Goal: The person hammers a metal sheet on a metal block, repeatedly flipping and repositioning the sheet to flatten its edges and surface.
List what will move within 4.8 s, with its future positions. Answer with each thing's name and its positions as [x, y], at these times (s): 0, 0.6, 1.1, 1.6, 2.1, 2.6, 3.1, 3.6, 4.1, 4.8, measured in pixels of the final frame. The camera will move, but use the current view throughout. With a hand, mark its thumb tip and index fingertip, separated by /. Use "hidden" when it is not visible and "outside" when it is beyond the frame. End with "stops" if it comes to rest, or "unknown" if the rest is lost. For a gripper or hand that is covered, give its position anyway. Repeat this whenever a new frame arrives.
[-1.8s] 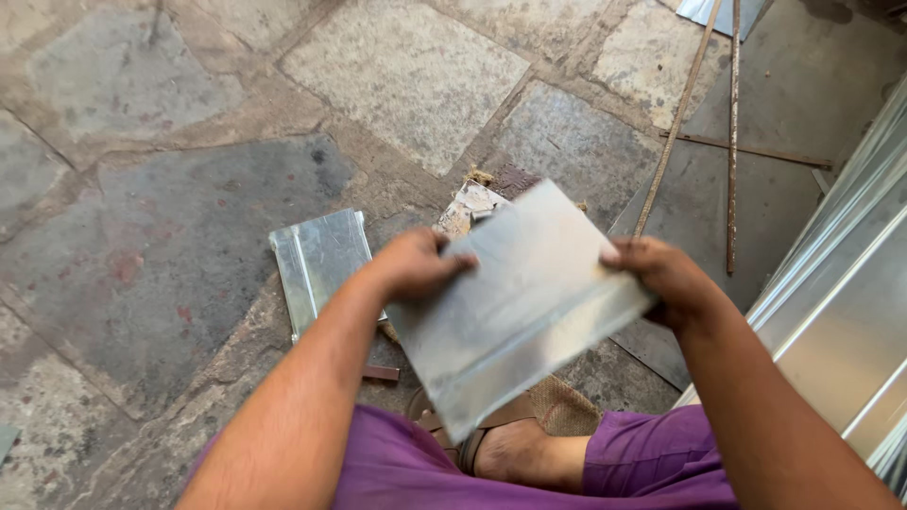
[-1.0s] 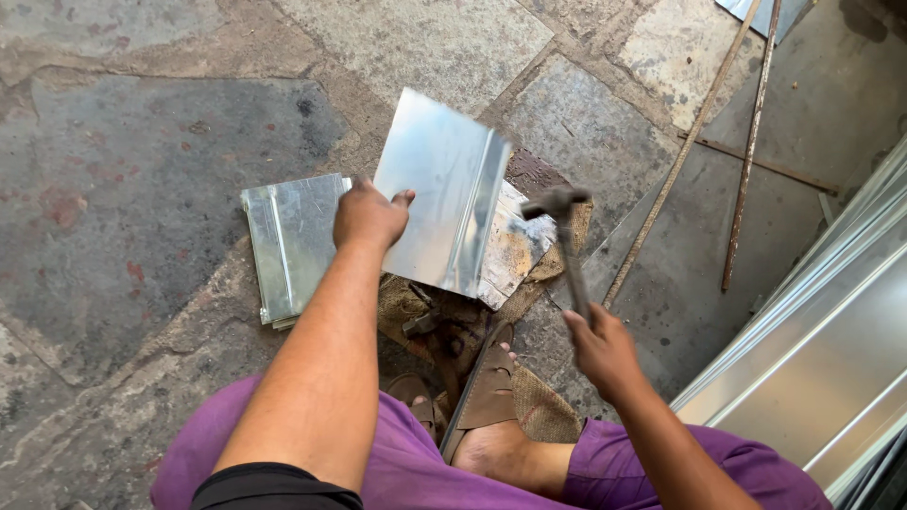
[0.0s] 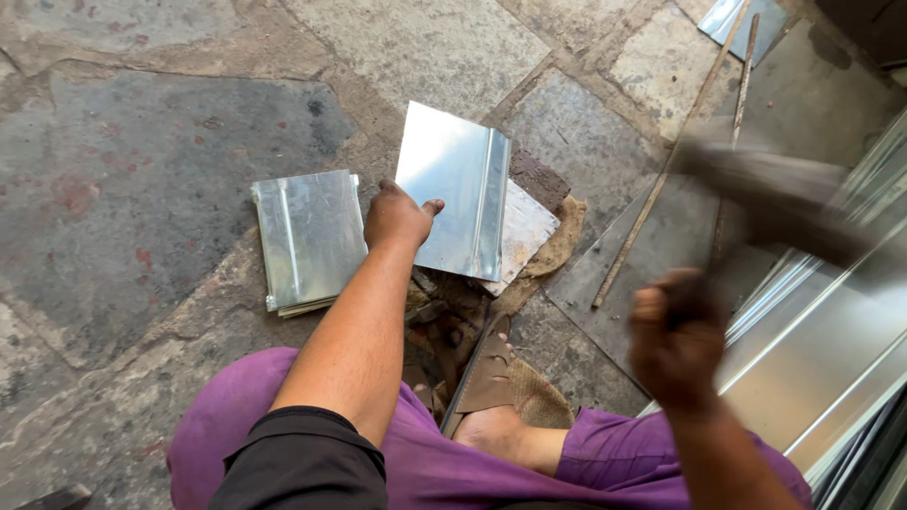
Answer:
shiny ridged metal sheet: [451, 190] [453, 190] [452, 197] [456, 200] [452, 211] [454, 214] [454, 222] [451, 227] [448, 234] [449, 241]
ball-peen hammer: [737, 255] [739, 258] [599, 254] [538, 291] [798, 408] [860, 305] [585, 230] [533, 284] [817, 391] [747, 340]
left hand: [441, 204]/[387, 192] [440, 202]/[382, 187] [442, 206]/[388, 188] [441, 209]/[391, 195] [447, 225]/[380, 178] [446, 226]/[385, 180] [441, 231]/[386, 191] [439, 236]/[391, 185] [433, 241]/[388, 183] [429, 247]/[388, 192]
right hand: [636, 290]/[645, 293] [626, 296]/[635, 298] [588, 310]/[589, 308] [546, 335]/[552, 322] [661, 326]/[664, 317] [751, 290]/[742, 288] [585, 292]/[588, 289] [563, 316]/[561, 311] [727, 331]/[744, 322] [634, 293]/[659, 278]

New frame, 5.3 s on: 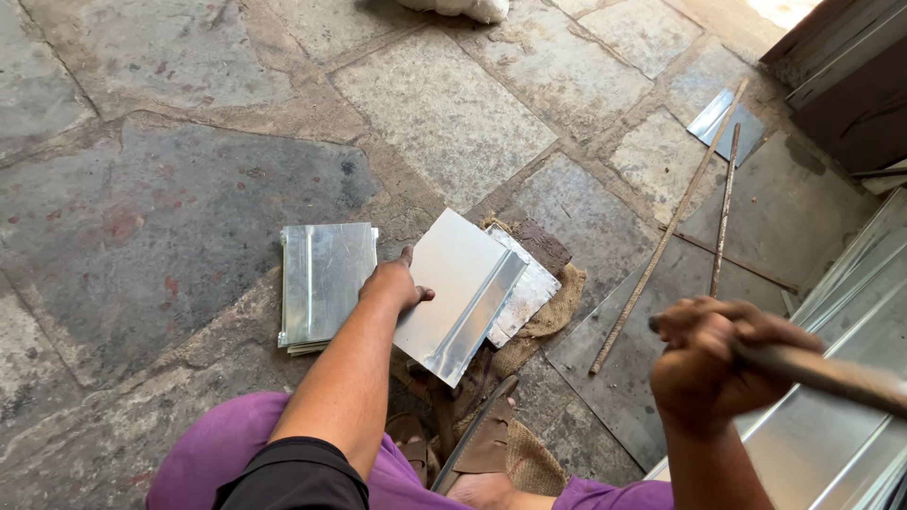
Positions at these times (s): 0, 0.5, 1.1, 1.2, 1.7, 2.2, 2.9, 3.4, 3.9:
shiny ridged metal sheet: [455, 296] [448, 298] [451, 298] [449, 299] [444, 302] [443, 305] stops
ball-peen hammer: [822, 375] [634, 263] [569, 293] [667, 261] [554, 306] [684, 337] [690, 279] [818, 237] [625, 210]
right hand: [699, 330]/[709, 330] [605, 314]/[609, 315] [568, 346]/[568, 341] [623, 311]/[624, 314] [559, 359]/[560, 349] [610, 314]/[611, 317] [623, 288]/[620, 272] [820, 270]/[771, 254] [613, 249]/[604, 267]

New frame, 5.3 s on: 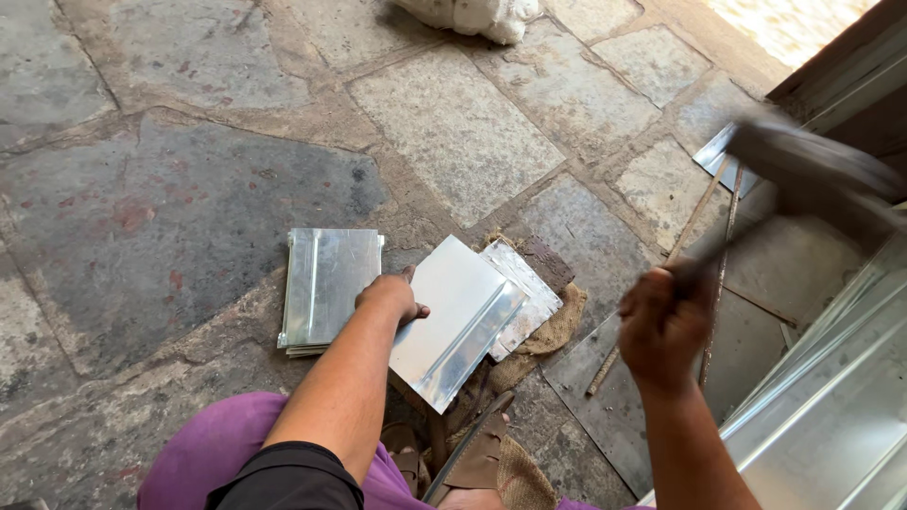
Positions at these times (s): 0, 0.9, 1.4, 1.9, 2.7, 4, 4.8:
ball-peen hammer: [744, 229] [551, 313] [806, 387] [721, 253] [678, 292] [787, 358] [570, 320]
right hand: [641, 283]/[638, 287] [555, 344]/[553, 341] [687, 347]/[669, 325] [639, 311]/[638, 314] [604, 327]/[606, 331] [650, 347]/[651, 353] [573, 352]/[573, 358]

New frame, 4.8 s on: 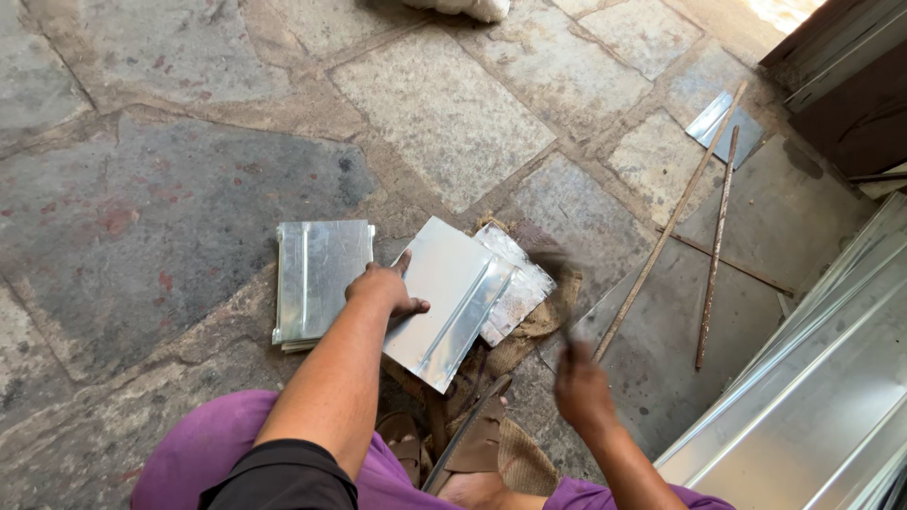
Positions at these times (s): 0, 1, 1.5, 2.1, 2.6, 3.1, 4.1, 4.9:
ball-peen hammer: [563, 305] [704, 227] [562, 285] [556, 297] [614, 327] [787, 349] [521, 320] [559, 264]
right hand: [566, 337]/[566, 343] [641, 307]/[641, 307] [578, 335]/[584, 338] [571, 341]/[573, 339] [579, 343]/[580, 345] [651, 342]/[654, 342] [537, 338]/[539, 330] [571, 294]/[559, 314]

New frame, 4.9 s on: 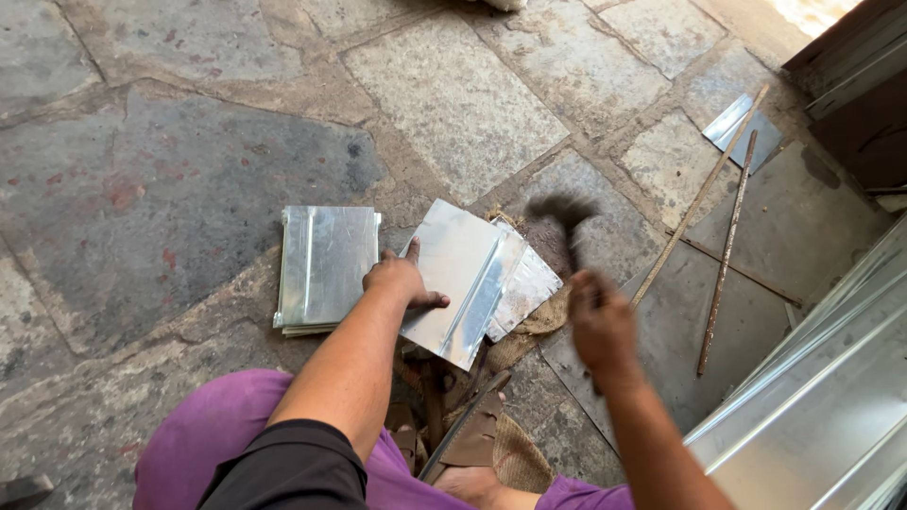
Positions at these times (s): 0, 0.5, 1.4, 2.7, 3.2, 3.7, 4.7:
ball-peen hammer: [572, 255] [525, 316] [628, 233] [584, 272] [530, 325] [655, 358] [606, 261]
right hand: [583, 286]/[570, 305] [541, 327]/[536, 335] [630, 290]/[615, 285] [589, 316]/[586, 303] [536, 345]/[534, 334] [614, 366]/[604, 344] [607, 316]/[614, 293]

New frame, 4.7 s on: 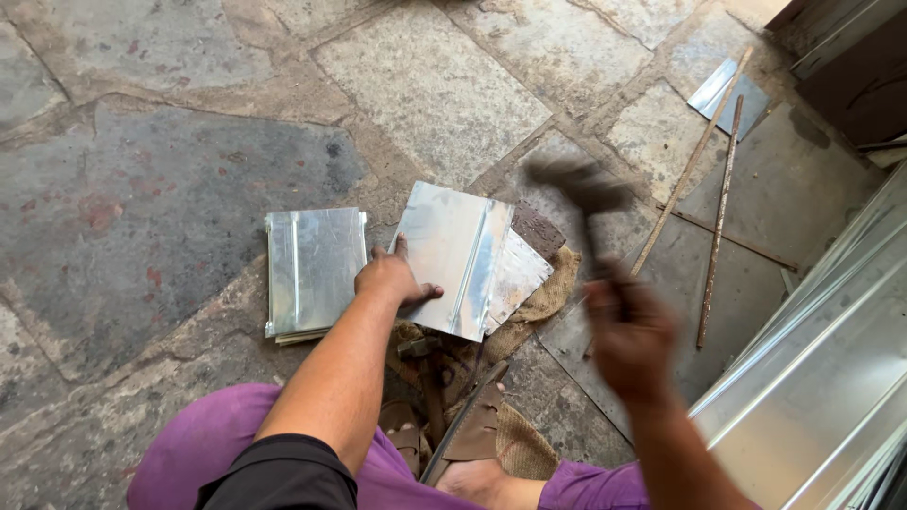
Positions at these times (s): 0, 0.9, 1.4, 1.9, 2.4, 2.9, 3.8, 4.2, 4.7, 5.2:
ball-peen hammer: [592, 238] [775, 356] [716, 230] [553, 268] [526, 316] [591, 345] [531, 292] [572, 340] [704, 328] [601, 290]
right hand: [596, 294]/[602, 270] [638, 356]/[650, 325] [652, 306]/[661, 276] [557, 313]/[556, 301] [538, 338]/[541, 316] [573, 358]/[573, 337] [546, 341]/[551, 316] [556, 364]/[564, 334] [633, 356]/[646, 317] [590, 352]/[598, 322]

